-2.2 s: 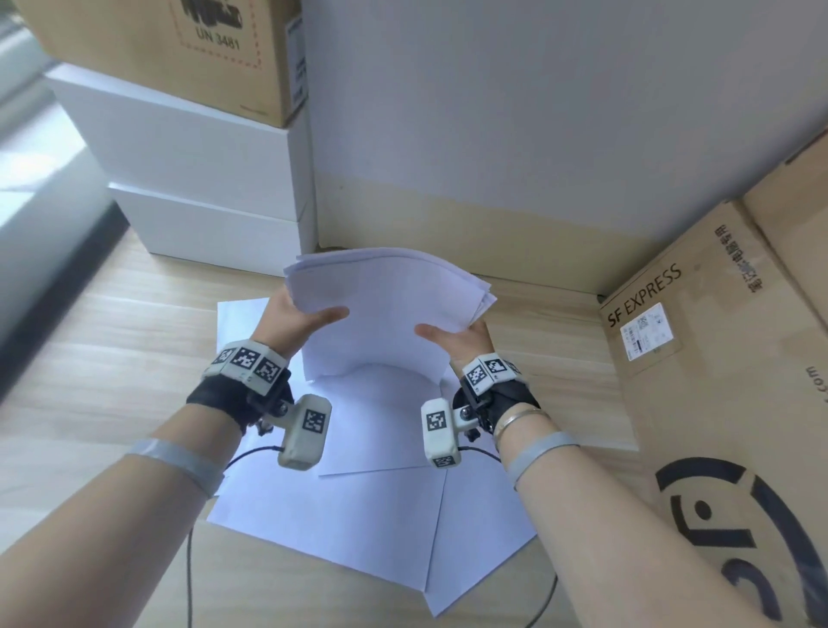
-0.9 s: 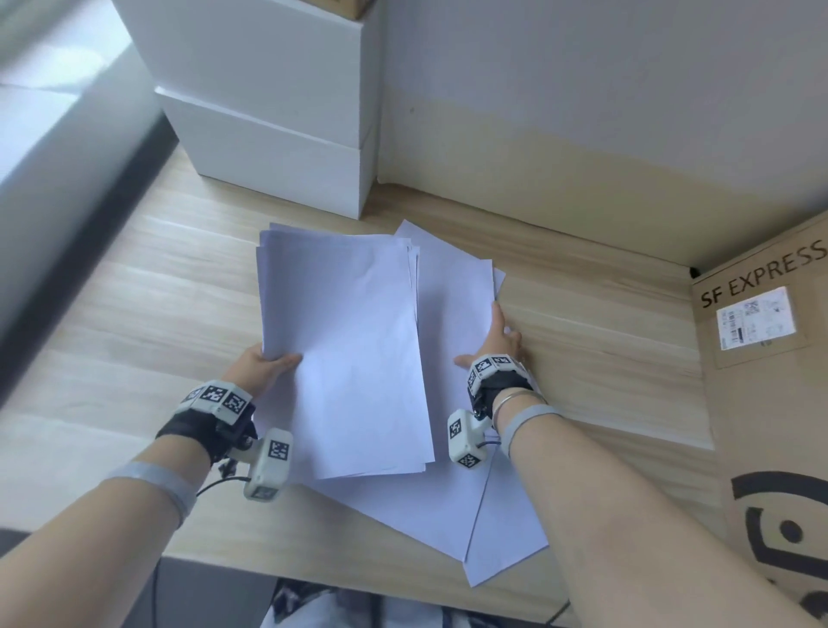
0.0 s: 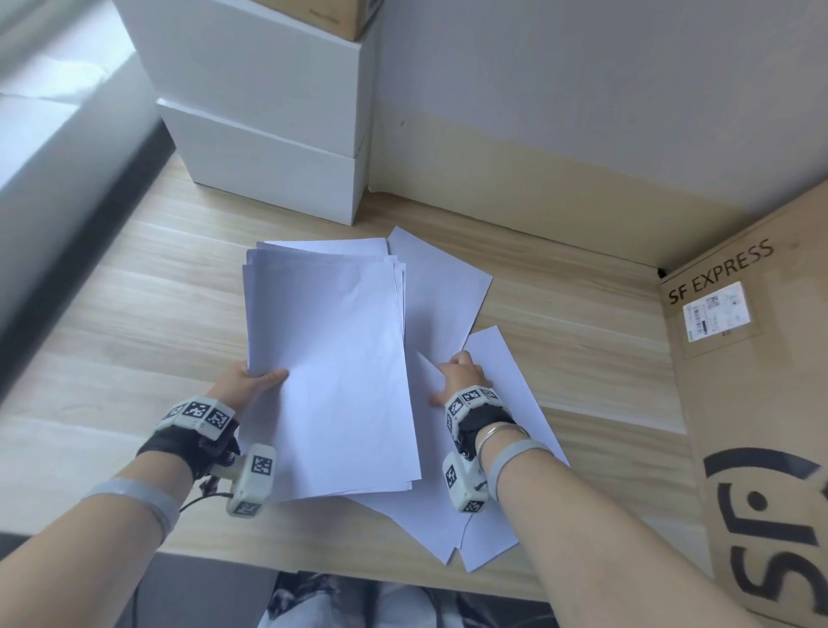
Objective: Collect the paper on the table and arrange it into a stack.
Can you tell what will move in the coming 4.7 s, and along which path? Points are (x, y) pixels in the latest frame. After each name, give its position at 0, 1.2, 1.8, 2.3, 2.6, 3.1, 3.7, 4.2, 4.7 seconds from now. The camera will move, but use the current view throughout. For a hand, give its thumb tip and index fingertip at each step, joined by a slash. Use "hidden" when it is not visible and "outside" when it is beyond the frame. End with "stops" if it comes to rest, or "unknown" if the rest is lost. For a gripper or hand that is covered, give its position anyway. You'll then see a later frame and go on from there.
stack of white paper: (333, 373) (305, 359) (331, 352) (347, 364) (350, 368) (349, 371) (346, 375) (369, 366) (358, 370)
few loose white sheets: (430, 388) (416, 315) (510, 314) (532, 300) (500, 338) (488, 329) (484, 319) (414, 345) hidden
left hand: (287, 374)/(278, 381) (261, 362)/(256, 361) (290, 356)/(279, 358) (306, 361)/(293, 363) (309, 366)/(302, 365) (309, 367)/(302, 366) (311, 366)/(305, 364) (333, 348)/(310, 353) (335, 361)/(318, 358)
right hand: (435, 400)/(438, 386) (447, 351)/(453, 346) (552, 353)/(566, 336) (562, 344)/(568, 335) (545, 363)/(549, 352) (525, 371)/(532, 370) (527, 360)/(548, 357) (472, 348)/(478, 336) (405, 340)/(433, 332)

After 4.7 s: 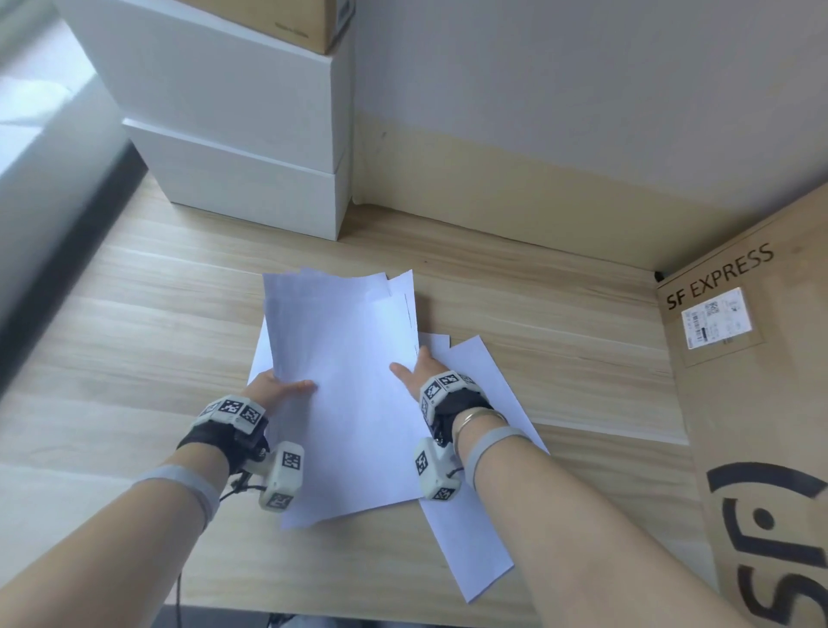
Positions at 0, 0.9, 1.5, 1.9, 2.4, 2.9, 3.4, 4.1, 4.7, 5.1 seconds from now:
stack of white paper: (347, 395) (313, 399) (294, 389) (273, 400) (315, 388) (355, 389) (367, 404) (401, 397) (410, 393) (443, 304)
white paper sheet: (476, 486) (457, 461) (409, 438) (388, 449) (453, 386) (556, 376) (463, 422) hidden hidden hidden
white paper sheet: (437, 342) (437, 342) (430, 316) (425, 299) (419, 278) (517, 262) (450, 298) hidden hidden hidden
left hand: (321, 388)/(304, 384) (265, 397)/(257, 397) (242, 390)/(241, 386) (219, 405)/(220, 402) (268, 382)/(268, 382) (313, 380)/(312, 378) (345, 392)/(335, 393) (354, 382)/(342, 383) (380, 386)/(368, 378) (413, 325)/(400, 316)
right hand: (395, 361)/(424, 350) (467, 409)/(503, 373) (402, 343)/(410, 335) (380, 355)/(388, 338) (496, 350)/(489, 333) (626, 366)/(623, 370) (516, 381)/(514, 382) (478, 325)/(480, 317) (451, 373)/(476, 370) (502, 328)/(508, 316)

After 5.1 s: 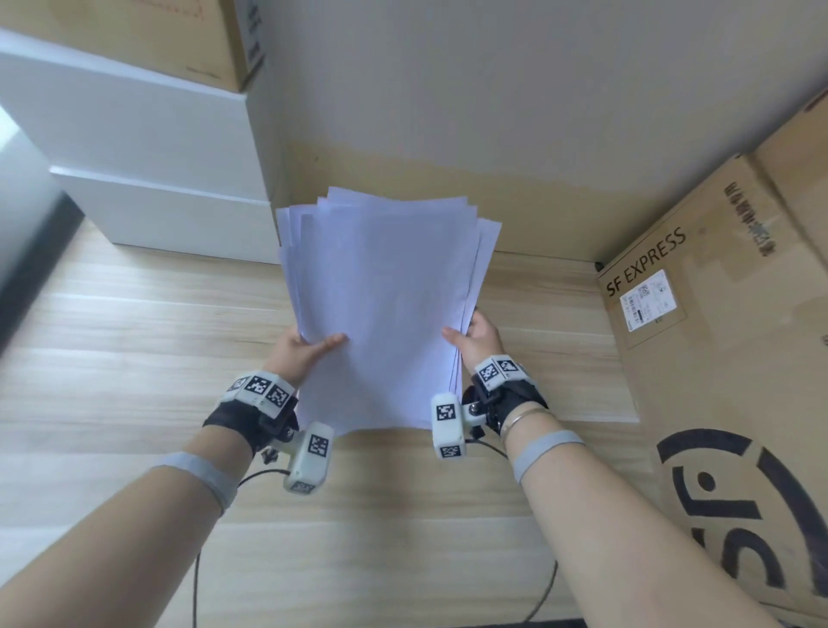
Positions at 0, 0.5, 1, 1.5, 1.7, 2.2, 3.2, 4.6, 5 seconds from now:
stack of white paper: (384, 315) (385, 297) (393, 270) (404, 262) (410, 283) (429, 282) (420, 311) (424, 326) (425, 293)
left hand: (353, 337)/(343, 331) (357, 311)/(338, 292) (350, 270)/(347, 276) (309, 299)/(263, 242) (319, 323)/(309, 281) (354, 308)/(342, 311) (347, 318)/(342, 302) (366, 330)/(355, 312) (338, 276)/(309, 224)
right hand: (444, 332)/(451, 319) (422, 312)/(434, 301) (416, 228)/(408, 169) (484, 253)/(494, 246) (503, 278)/(513, 276) (506, 317)/(526, 306) (478, 329)/(489, 328) (471, 355)/(482, 351) (499, 287)/(503, 291)

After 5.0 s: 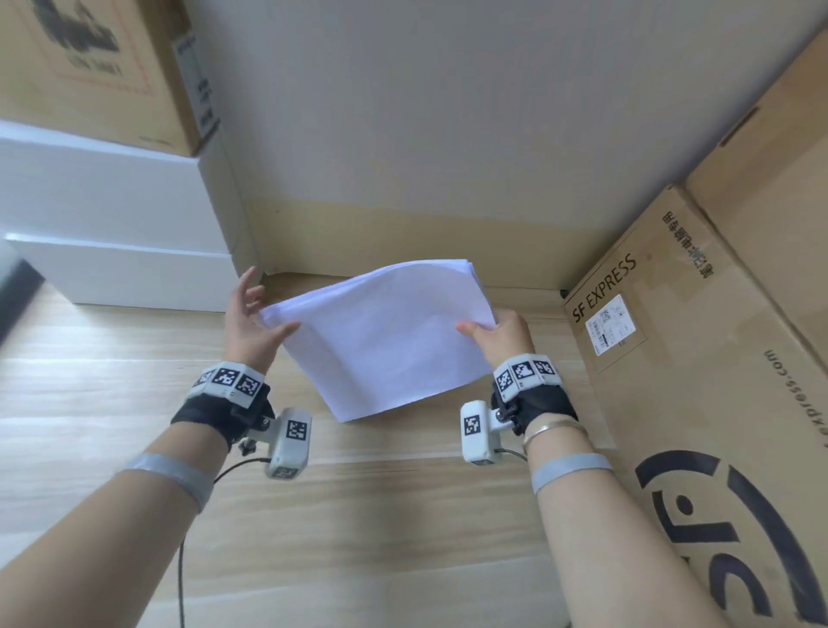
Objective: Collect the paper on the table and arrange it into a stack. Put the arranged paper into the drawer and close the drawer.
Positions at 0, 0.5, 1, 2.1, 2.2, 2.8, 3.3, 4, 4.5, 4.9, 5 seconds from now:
stack of white paper: (386, 334) (375, 322) (379, 323) (363, 361) (364, 365) (363, 505) outside outside outside outside outside
left hand: (298, 323)/(267, 274) (328, 309)/(329, 321) (323, 340)/(327, 344) (330, 383)/(317, 379) (332, 387)/(320, 384) (335, 520)/(318, 493) outside outside outside outside outside
right hand: (458, 324)/(462, 327) (438, 289)/(439, 283) (426, 330)/(439, 324) (395, 395)/(414, 390) (401, 398)/(414, 400) (399, 496)/(434, 477) outside/(378, 604) outside outside outside outside

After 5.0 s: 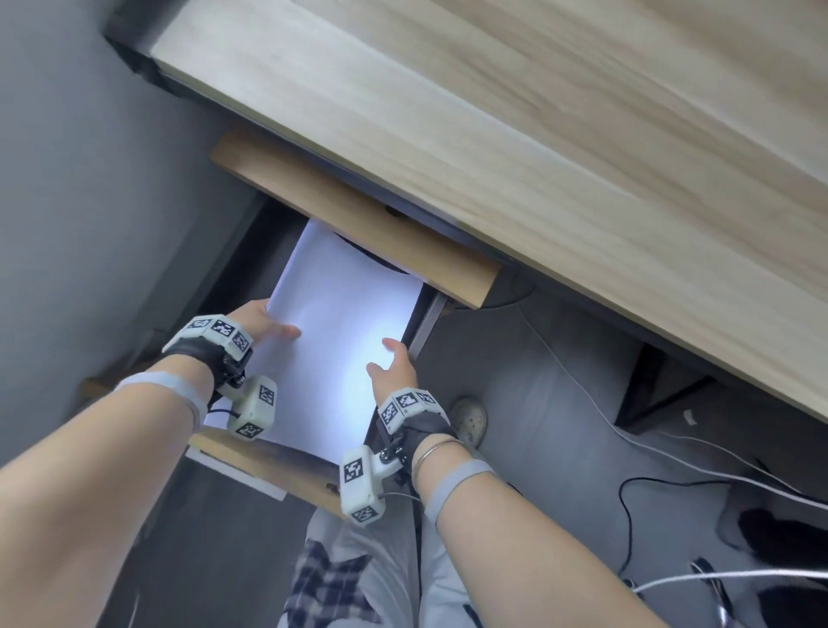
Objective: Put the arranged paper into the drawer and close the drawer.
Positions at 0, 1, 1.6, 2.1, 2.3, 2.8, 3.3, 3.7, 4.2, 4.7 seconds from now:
stack of white paper: (334, 347) (357, 314) (350, 313) (340, 313) (340, 313) (340, 313) (340, 313) (340, 313) hidden hidden
drawer with wooden front: (259, 408) (259, 408) (259, 408) (259, 408) (259, 408) (259, 408) (289, 381) (309, 337) (330, 281) (342, 260)
left hand: (294, 340)/(292, 324) (332, 298)/(321, 291) (292, 312)/(293, 289) (282, 319)/(280, 306) (234, 357)/(246, 348) (197, 476)/(179, 459) (226, 440)/(210, 431) (261, 380)/(236, 373) (312, 305)/(286, 292) (346, 258)/(315, 239)
right hand: (372, 367)/(380, 341) (390, 322)/(395, 286) (398, 324)/(391, 302) (389, 322)/(374, 314) (377, 335)/(360, 329) (339, 363)/(314, 363) (384, 363)/(365, 359) (448, 347)/(433, 341) (482, 336)/(471, 330) (487, 333)/(488, 322)

